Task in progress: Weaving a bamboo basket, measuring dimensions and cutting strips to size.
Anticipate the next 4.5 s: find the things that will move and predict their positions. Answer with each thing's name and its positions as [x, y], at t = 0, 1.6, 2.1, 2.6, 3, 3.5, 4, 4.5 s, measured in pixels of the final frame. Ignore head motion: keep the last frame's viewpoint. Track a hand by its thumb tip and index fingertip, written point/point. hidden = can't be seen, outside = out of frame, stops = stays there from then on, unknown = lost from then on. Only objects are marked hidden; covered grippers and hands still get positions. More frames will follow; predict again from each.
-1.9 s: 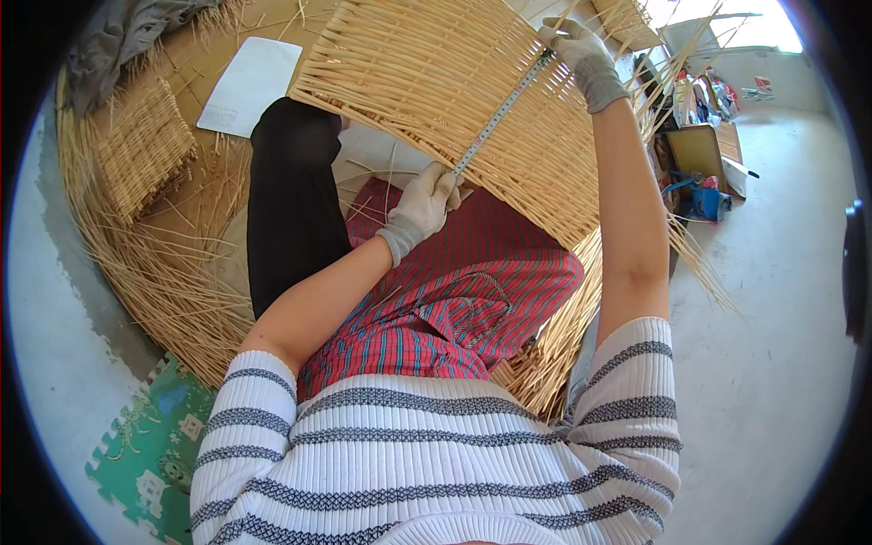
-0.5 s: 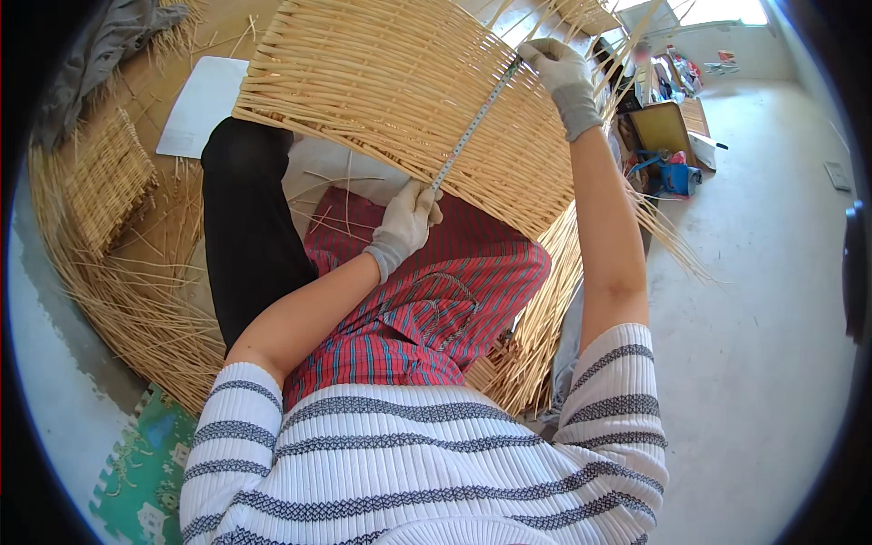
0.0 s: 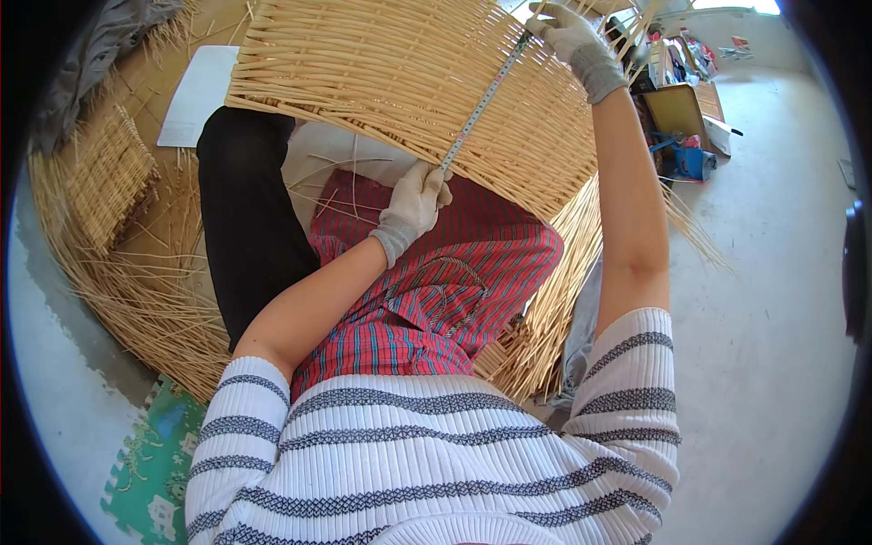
woven bamboo basket: [429, 82] [444, 62] [483, 75] [462, 52] [486, 79] [493, 78] [506, 61] [471, 56]
blue tape measure: [470, 125] [576, 256] [679, 127] [619, 91] [627, 119] [623, 135] [619, 110] [597, 88]
left hand: [440, 168]/[446, 177] outside unknown
right hand: [526, 22]/[533, 12] [591, 239]/[568, 225] [706, 115]/[683, 103] [638, 83]/[619, 71] [653, 112]/[623, 103] [641, 128]/[627, 116] [639, 108]/[618, 92] [616, 76]/[595, 64]

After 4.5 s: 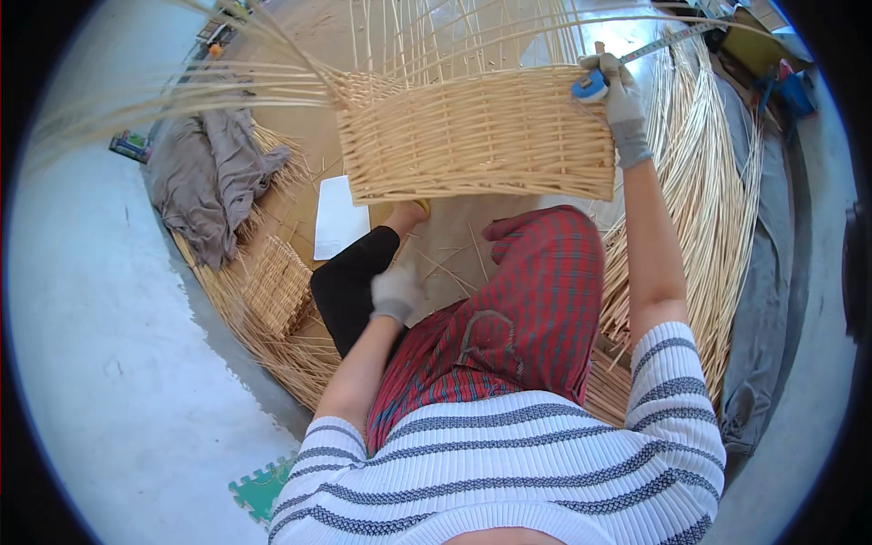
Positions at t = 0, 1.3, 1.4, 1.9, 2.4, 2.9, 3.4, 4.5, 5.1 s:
woven bamboo basket: [477, 134] [463, 179] [467, 182] [476, 190] [470, 172] [473, 180] [464, 187] stops
blue tape measure: [590, 89] [566, 165] [569, 172] [565, 203] [560, 195] [556, 348] [531, 364] stops
left hand: [420, 280]/[411, 278] [406, 226]/[377, 225] [405, 231]/[377, 230] [500, 238]/[489, 211] [522, 206]/[525, 165] [395, 258]/[364, 236] [371, 243]/[372, 228] [418, 190]/[364, 162] [413, 195]/[407, 196]
right hand: [606, 58]/[584, 61] [587, 132]/[565, 133] [586, 140]/[565, 140] [577, 173]/[567, 161] [576, 171]/[567, 165] [560, 320]/[557, 314] [480, 233]/[480, 224] [393, 61]/[403, 54] [496, 202]/[495, 198]

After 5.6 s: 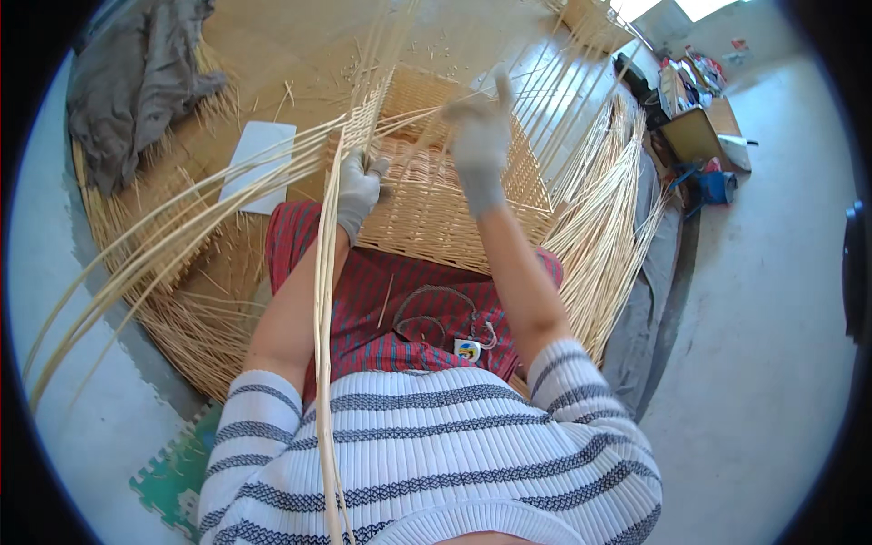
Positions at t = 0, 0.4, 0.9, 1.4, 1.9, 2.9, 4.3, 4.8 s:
woven bamboo basket: [436, 180] [443, 177] [444, 178] [454, 174] [443, 174] [447, 175] [467, 166] [443, 167]
left hand: [387, 155]/[377, 166] [389, 164]/[377, 169] [401, 161]/[383, 162] [431, 151]/[409, 132] [456, 172]/[436, 187] [512, 190]/[495, 192] [271, 177]/[291, 168] [364, 183]/[349, 160]
right hand: [444, 116]/[457, 96] [482, 135]/[479, 126] [526, 171]/[499, 179] [523, 198]/[521, 196] [540, 174]/[540, 159] [584, 224]/[591, 209] [477, 186]/[461, 207] [463, 187]/[463, 180]

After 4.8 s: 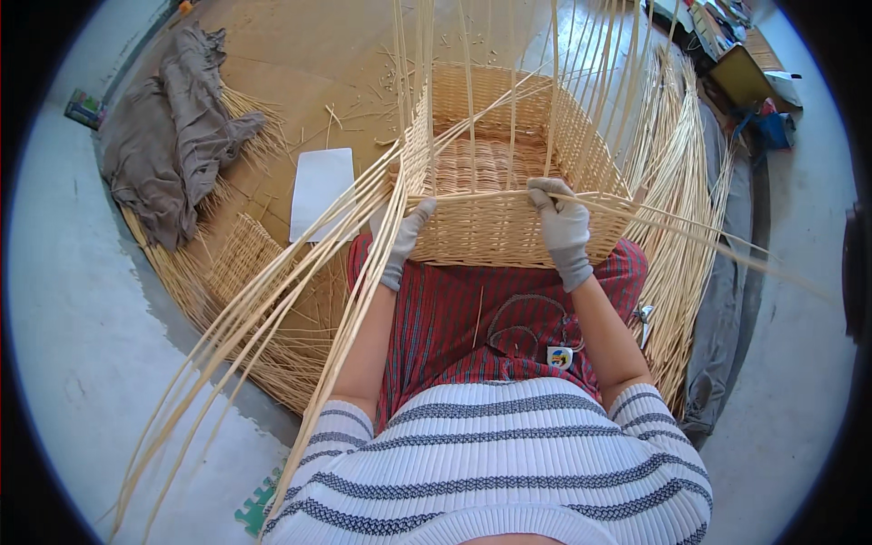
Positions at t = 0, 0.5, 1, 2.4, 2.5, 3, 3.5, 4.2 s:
woven bamboo basket: [507, 174] [511, 177] [510, 174] [532, 182] [528, 178] [548, 186] [540, 184] [523, 183]
left hand: [429, 206]/[408, 184] [430, 192]/[402, 177] [421, 192]/[411, 181] [528, 171]/[512, 160] [538, 178]/[525, 173] [548, 170]/[541, 159] [585, 186]/[574, 186] [395, 142]/[362, 134]
right hand: [532, 191]/[530, 184] [417, 76]/[421, 60] [536, 192]/[542, 176] [610, 195]/[613, 195] [603, 174]/[608, 166] [659, 212]/[654, 202] [680, 147]/[681, 135] [417, 317]/[394, 304]

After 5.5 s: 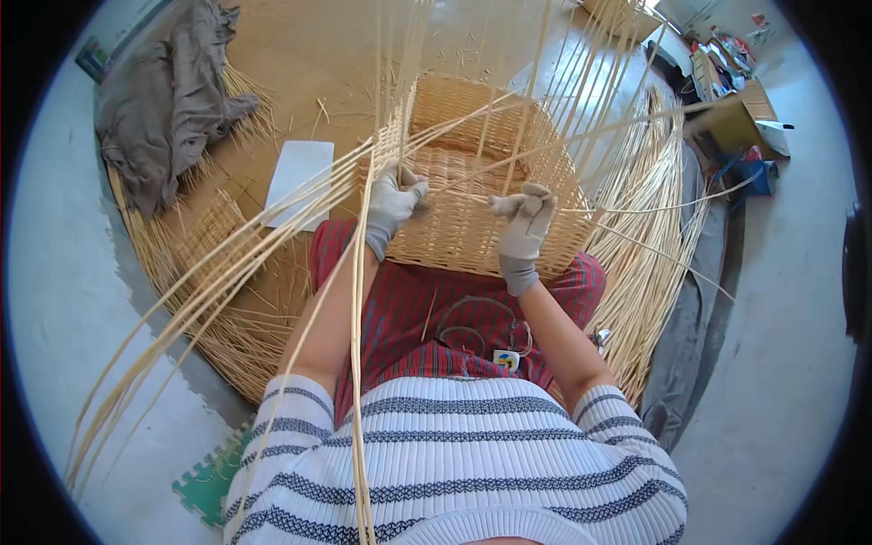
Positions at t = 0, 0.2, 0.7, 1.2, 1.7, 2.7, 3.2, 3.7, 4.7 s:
woven bamboo basket: [470, 180] [469, 179] [482, 185] [475, 180] [484, 183] [481, 194] [481, 194] [483, 185] [475, 184]
left hand: [421, 180]/[412, 177] [437, 181]/[408, 176] [423, 166]/[407, 164] [478, 179]/[469, 194] [537, 188]/[527, 192] [318, 251]/[318, 246] [327, 245]/[325, 236] [303, 204]/[319, 193] [389, 183]/[375, 164]
right hand: [528, 184]/[519, 172] [531, 176]/[520, 170] [539, 191]/[541, 189] [543, 151]/[555, 125] [588, 138]/[597, 108] [302, 328]/[273, 304] [287, 366]/[257, 333] [534, 174]/[511, 196] [415, 82]/[427, 67]

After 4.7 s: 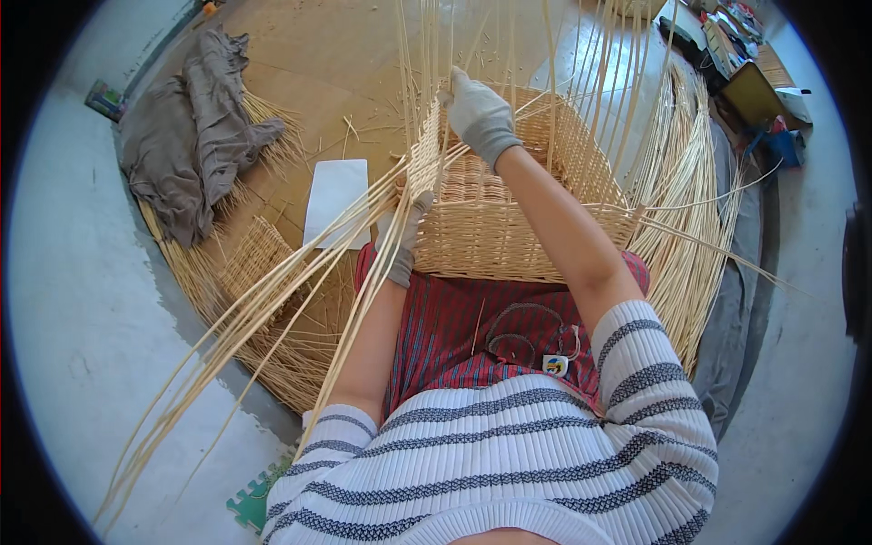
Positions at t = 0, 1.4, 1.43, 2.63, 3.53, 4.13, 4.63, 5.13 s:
left hand: [429, 195]/[413, 177] [476, 180]/[480, 188] [476, 180]/[479, 189] [540, 184]/[529, 177] [586, 196]/[584, 183] [593, 225]/[621, 190] [576, 176]/[570, 160] [461, 229]/[454, 216]
right hand: [442, 91]/[453, 74] [569, 198]/[571, 193] [564, 192]/[566, 186] [576, 131]/[580, 101] [670, 149]/[681, 140] [676, 229]/[679, 202] [601, 197]/[618, 195] [634, 182]/[635, 181]

